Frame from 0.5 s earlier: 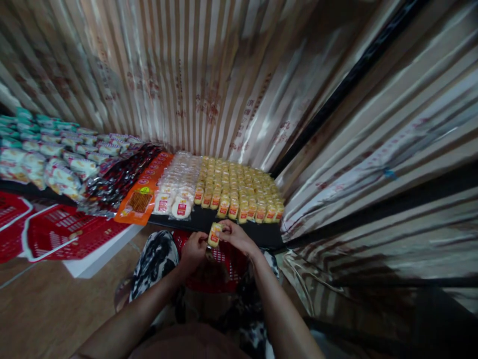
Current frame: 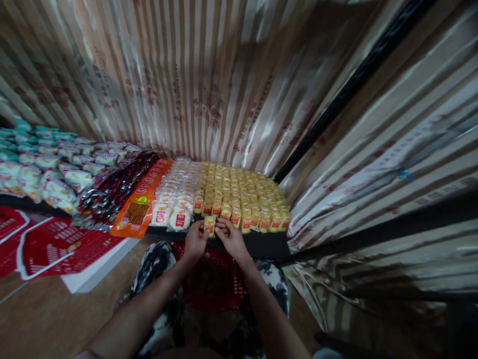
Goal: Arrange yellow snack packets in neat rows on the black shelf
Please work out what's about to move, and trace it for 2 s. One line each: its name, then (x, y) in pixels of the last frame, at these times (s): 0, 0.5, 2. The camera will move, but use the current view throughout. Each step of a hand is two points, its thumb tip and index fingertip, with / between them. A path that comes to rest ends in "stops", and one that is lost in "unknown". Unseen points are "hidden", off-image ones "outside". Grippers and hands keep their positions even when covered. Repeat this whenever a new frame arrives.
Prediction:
yellow snack packet with red label: (210, 225) (216, 213) (218, 213)
left hand: (207, 231)/(205, 224) (212, 219)/(209, 213) (215, 219)/(212, 215)
right hand: (216, 229)/(217, 222) (226, 226)/(224, 218) (229, 229)/(225, 219)

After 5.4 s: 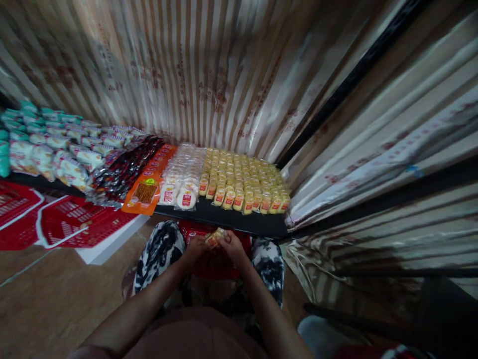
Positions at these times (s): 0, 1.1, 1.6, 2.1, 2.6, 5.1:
yellow snack packet with red label: (214, 238) (211, 196) (212, 194) stops
right hand: (217, 237)/(219, 236) (221, 206)/(219, 199) (221, 207)/(221, 198) (220, 208)/(222, 197) (221, 209)/(219, 201) unknown

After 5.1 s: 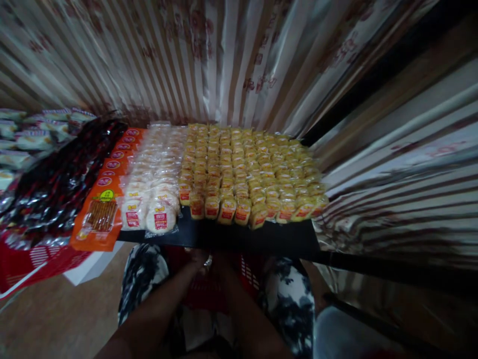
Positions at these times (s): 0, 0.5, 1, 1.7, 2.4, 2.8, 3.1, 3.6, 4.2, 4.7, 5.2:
yellow snack packet with red label: hidden hidden (201, 261) (183, 230) (178, 212) (182, 203) (183, 198) (186, 201) stops

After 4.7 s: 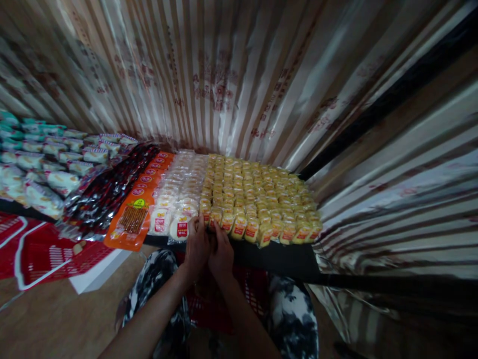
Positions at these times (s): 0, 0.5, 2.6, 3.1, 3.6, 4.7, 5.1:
yellow snack packet with red label: hidden hidden hidden hidden (217, 283) (214, 248) (205, 226)

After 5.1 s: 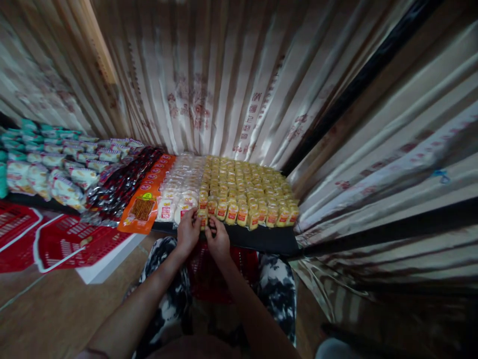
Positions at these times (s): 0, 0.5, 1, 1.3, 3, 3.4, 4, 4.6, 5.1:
yellow snack packet with red label: hidden hidden hidden hidden hidden hidden hidden (210, 240) (211, 218)

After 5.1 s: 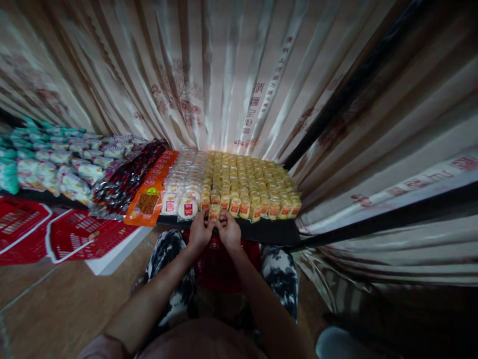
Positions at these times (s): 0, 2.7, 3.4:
left hand: (211, 220)/(210, 210) (212, 245)/(209, 241) unknown

